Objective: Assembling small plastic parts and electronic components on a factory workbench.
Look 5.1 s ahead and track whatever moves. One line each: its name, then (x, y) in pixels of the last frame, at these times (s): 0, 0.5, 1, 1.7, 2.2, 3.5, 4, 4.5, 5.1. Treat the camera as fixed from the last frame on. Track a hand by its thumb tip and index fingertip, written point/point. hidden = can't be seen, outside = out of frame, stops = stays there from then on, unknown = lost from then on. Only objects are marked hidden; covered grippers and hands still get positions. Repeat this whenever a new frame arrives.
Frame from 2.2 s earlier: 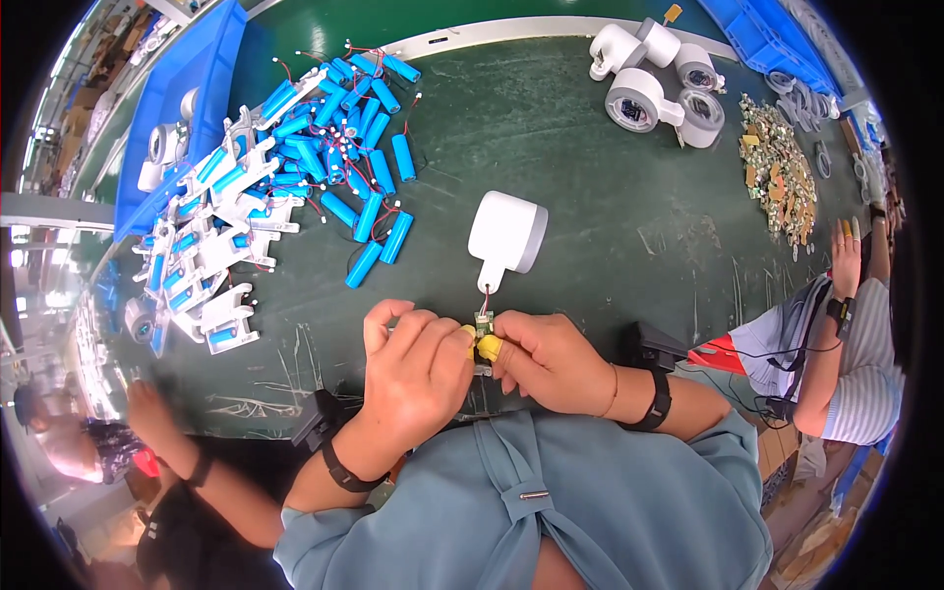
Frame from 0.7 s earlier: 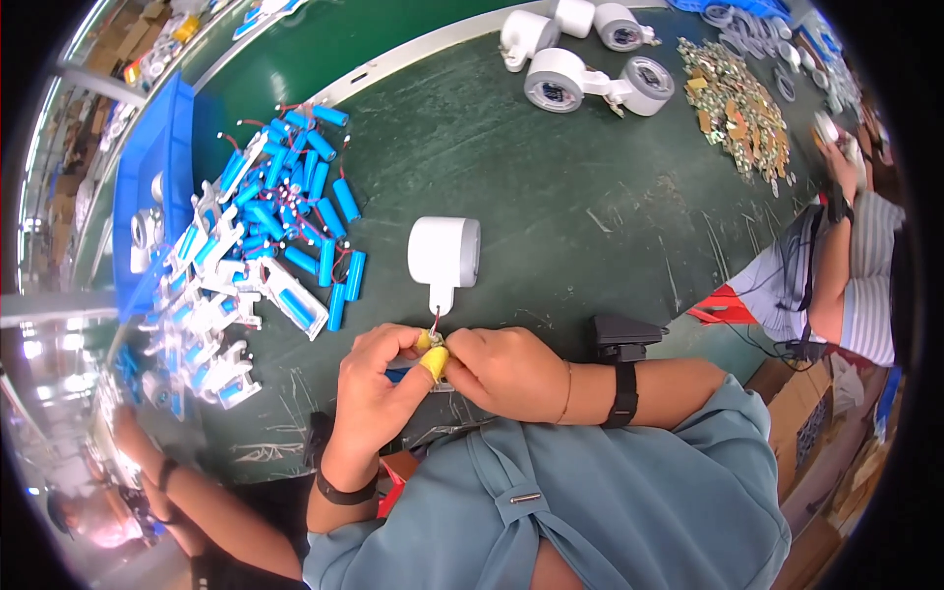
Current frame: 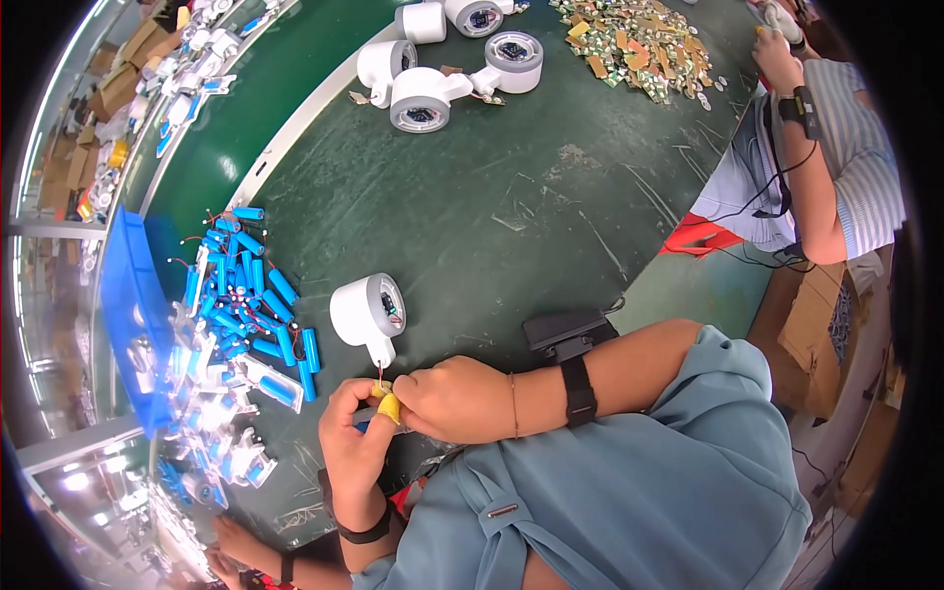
white mini fan head with wired circuit board: (367, 311) (366, 308) (316, 472) (267, 497) (289, 490) hidden hidden hidden hidden
white mini fan head with wired circuit board: (420, 100) (420, 100) (420, 100) (445, 91) (451, 90) (392, 291) (396, 298) (396, 300) (397, 310)
white handle shell with blue battery: (375, 422) (374, 419) (310, 512) (276, 543) (280, 535) hidden hidden hidden hidden
white handle shell with blue battery: (274, 386) (274, 386) (274, 386) (274, 386) (274, 386) (317, 412) (398, 424) (416, 426) (401, 440)
left hand: (389, 408)/(380, 392) (388, 405)/(378, 384) (277, 513)/(285, 492) (238, 548)/(249, 533) (241, 539)/(251, 524) (291, 402)/(280, 390) (387, 424)/(383, 405) (407, 409)/(409, 396) (399, 412)/(401, 405)
right hand: (402, 421)/(418, 400) (402, 416)/(411, 397) (444, 266)/(445, 254) (486, 104)/(478, 88) (490, 109)/(483, 92) (439, 368)/(418, 362) (445, 387)/(439, 398) (443, 390)/(442, 404) (439, 401)/(441, 407)

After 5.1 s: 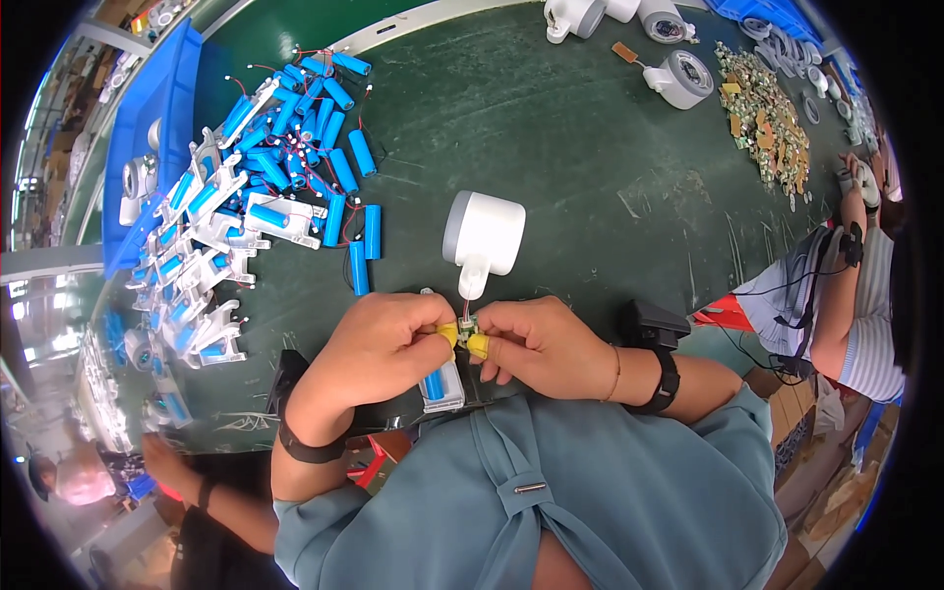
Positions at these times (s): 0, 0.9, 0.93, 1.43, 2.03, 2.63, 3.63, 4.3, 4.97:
white mini fan head with wired circuit board: (484, 235) (520, 223) (524, 222) (572, 222) (633, 239) (596, 266) (514, 299) (572, 289) (579, 277)
white handle shell with blue battery: (438, 376) (443, 366) (441, 363) (439, 322) (448, 317) (443, 317) (429, 358) (432, 328) (439, 324)
left hand: (438, 344)/(442, 336) (432, 337)/(435, 312) (430, 335)/(433, 308) (401, 298)/(411, 281) (404, 280)/(418, 274) (401, 320)/(409, 297) (410, 386)/(416, 357) (398, 335)/(410, 315) (394, 309)/(408, 305)
right hand: (486, 347)/(483, 354) (466, 333)/(472, 327) (464, 335)/(472, 328) (448, 344)/(455, 317) (484, 268)/(516, 195) (489, 284)/(490, 186) (484, 337)/(485, 253) (477, 253)/(462, 277) (469, 246)/(467, 290)

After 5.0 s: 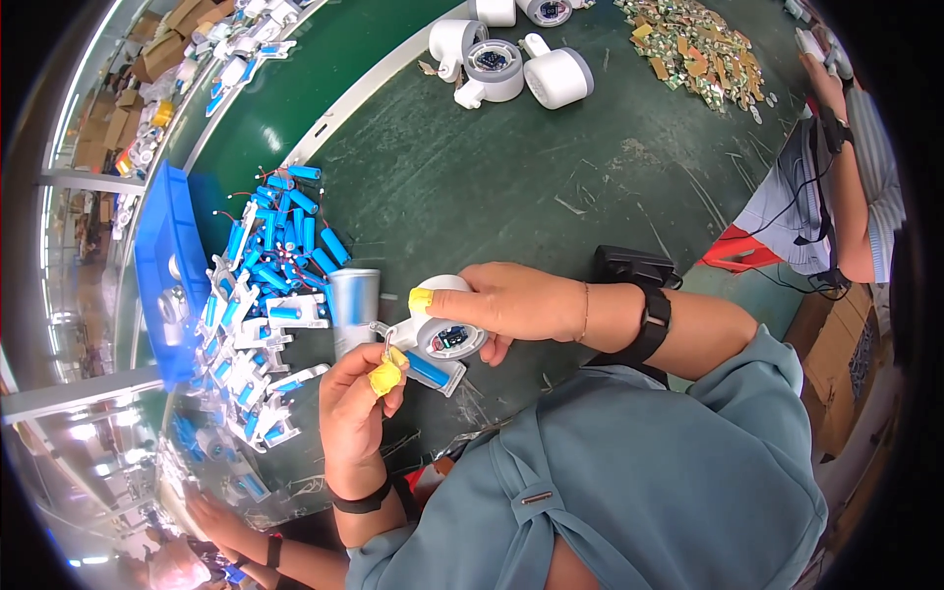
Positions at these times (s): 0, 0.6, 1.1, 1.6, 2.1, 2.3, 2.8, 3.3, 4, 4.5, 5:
white mini fan head with wired circuit board: (445, 319) (446, 318) (447, 320) (411, 339) (173, 311) (167, 302) (152, 276) stops
white mini fan head with wired circuit board: (558, 77) (558, 77) (558, 77) (558, 77) (558, 77) (558, 77) (558, 77) (551, 121) (532, 269) (527, 266) (520, 262)
white handle shell with blue battery: (428, 369) (429, 368) (430, 369) (385, 387) (158, 312) hidden hidden hidden hidden hidden hidden
white handle shell with blue battery: (354, 299) (354, 299) (354, 299) (354, 299) (354, 299) (354, 299) (423, 285) (419, 366) (411, 344) (434, 330) (469, 390)
left hand: (384, 367)/(399, 360) (384, 368)/(396, 356) (385, 371)/(398, 361) (290, 384)/(343, 371) (140, 295)/(148, 302) (173, 294)/(168, 288) (428, 339)/(430, 288) (415, 386)/(388, 353) (437, 374)/(428, 350) (487, 373)/(484, 351) (480, 369)/(475, 339)
right hand: (425, 301)/(452, 332) (423, 301)/(440, 329) (426, 304)/(445, 334) (430, 299)/(434, 332) (453, 333)/(440, 331) (457, 334)/(441, 331) (493, 302)/(483, 303) (532, 105)/(525, 74) (569, 333)/(562, 334) (567, 350)/(549, 337) (511, 357)/(495, 340)

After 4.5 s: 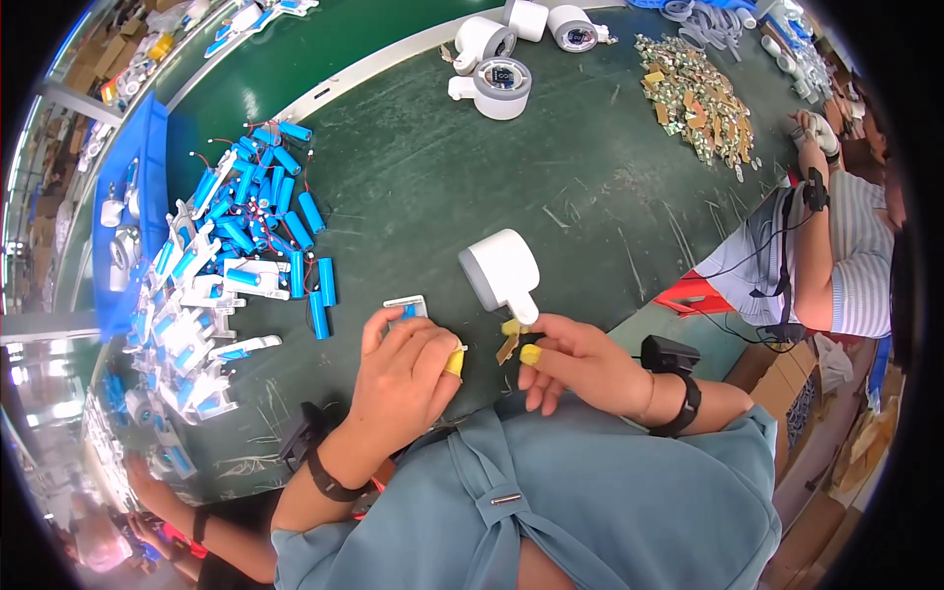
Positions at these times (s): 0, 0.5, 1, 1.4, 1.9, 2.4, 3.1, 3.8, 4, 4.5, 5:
white mini fan head with wired circuit board: (500, 270) (498, 263) (500, 264) (498, 268) (493, 266) (491, 267) (480, 287) (465, 293) (444, 301) (502, 365) (570, 472)
white handle shell with blue battery: (407, 314) (438, 381) (413, 318) (405, 308) (415, 327) (406, 319) (400, 328) (426, 427) (409, 429) (424, 419) (439, 407)
left hand: (447, 369)/(451, 345) (443, 363)/(445, 331) (438, 363)/(445, 341) (434, 358)/(442, 336) (444, 364)/(444, 341) (441, 359)/(442, 326) (445, 366)/(445, 338) (436, 388)/(443, 364) (429, 404)/(434, 377) (481, 436)/(479, 409) (486, 470)/(488, 452)
right hand: (532, 356)/(513, 342) (479, 354)/(463, 335) (485, 355)/(475, 359) (478, 353)/(469, 341) (470, 345)/(470, 336) (508, 356)/(496, 335) (491, 323)/(487, 237) (471, 332)/(486, 234) (448, 337)/(467, 243) (476, 403)/(527, 310) (609, 474)/(596, 454)

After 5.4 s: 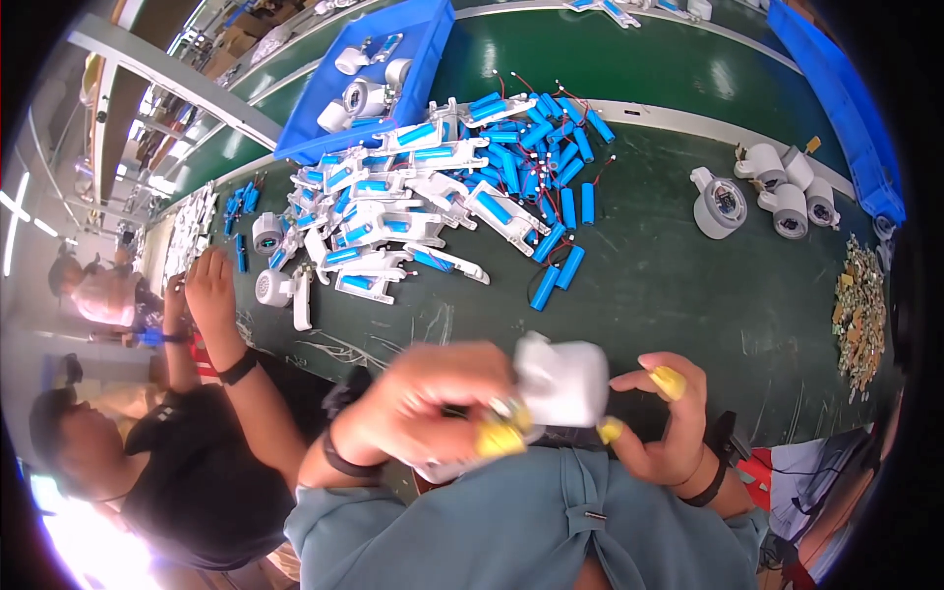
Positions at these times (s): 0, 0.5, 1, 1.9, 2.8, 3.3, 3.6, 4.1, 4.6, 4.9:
white mini fan head with wired circuit board: (561, 382) (234, 225) hidden hidden hidden hidden hidden hidden hidden hidden
white mini fan head with wired circuit board: (720, 208) (720, 208) (720, 208) (682, 266) (681, 283) (662, 304) stops
white handle shell with blue battery: (445, 263) (445, 263) (445, 263) (551, 340) (544, 335) (574, 321) (583, 319) (583, 318) (593, 322) (591, 315)
left hand: (498, 435)/(512, 410) (231, 216)/(234, 209) (419, 264)/(421, 221) (515, 357)/(535, 336) (551, 362)/(559, 351) (585, 379)/(598, 369) (585, 379)/(599, 368) (588, 378)/(595, 368) (593, 381)/(604, 365) (595, 379)/(604, 357)
right hand: (617, 423)/(654, 367) (643, 394)/(652, 346) (652, 383)/(655, 339) (684, 333)/(672, 308) (670, 372)/(654, 374) (624, 385)/(607, 391) (621, 387)/(607, 392) (614, 389)/(609, 386) (610, 387)/(618, 382) (602, 391)/(613, 373)

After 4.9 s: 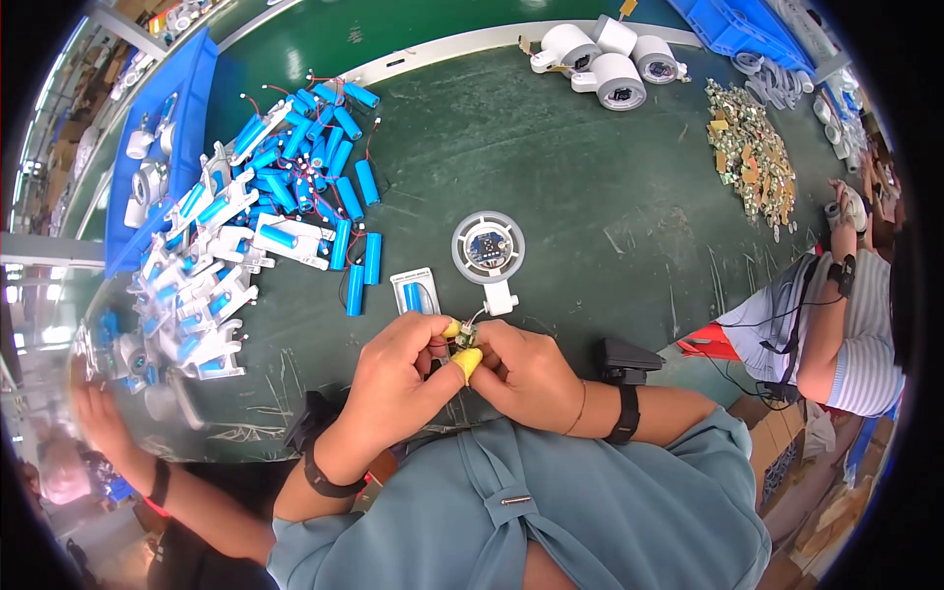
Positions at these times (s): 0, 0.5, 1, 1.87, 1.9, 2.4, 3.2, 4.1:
white mini fan head with wired circuit board: (488, 248) (482, 254) (479, 257) (422, 341) (382, 336) hidden hidden hidden
white mini fan head with wired circuit board: (618, 83) (618, 83) (618, 83) (618, 83) (618, 83) (618, 83) (503, 159) (485, 242)
white handle shell with blue battery: (416, 296) (414, 299) (414, 299) (343, 395) (312, 395) hidden hidden hidden
white handle shell with blue battery: (291, 239) (291, 239) (291, 239) (291, 239) (291, 239) (291, 239) (286, 245) (363, 394)
left hand: (454, 357)/(452, 331) (453, 360)/(449, 340) (446, 361)/(446, 341) (266, 352)/(312, 339) (231, 352)/(268, 334) (87, 348)/(87, 359) (303, 266)/(319, 237) (344, 373)/(348, 360)
right hand: (469, 364)/(471, 342) (460, 372)/(473, 353) (522, 319)/(531, 265) (446, 280)/(430, 335) (449, 282)/(433, 331) (521, 82)/(528, 66) (516, 252)/(511, 225) (484, 346)/(468, 342)

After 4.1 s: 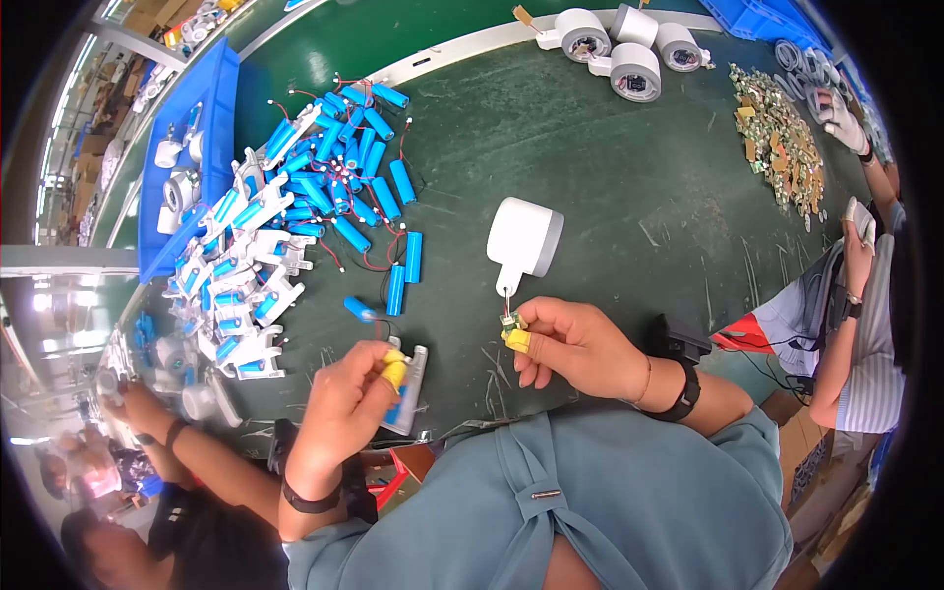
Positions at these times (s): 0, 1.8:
white mini fan head with wired circuit board: (524, 239) (514, 258)
white handle shell with blue battery: (404, 391) (470, 331)
left hand: (385, 371)/(389, 358) (485, 373)/(484, 348)
right hand: (523, 342)/(508, 338) (518, 352)/(514, 377)

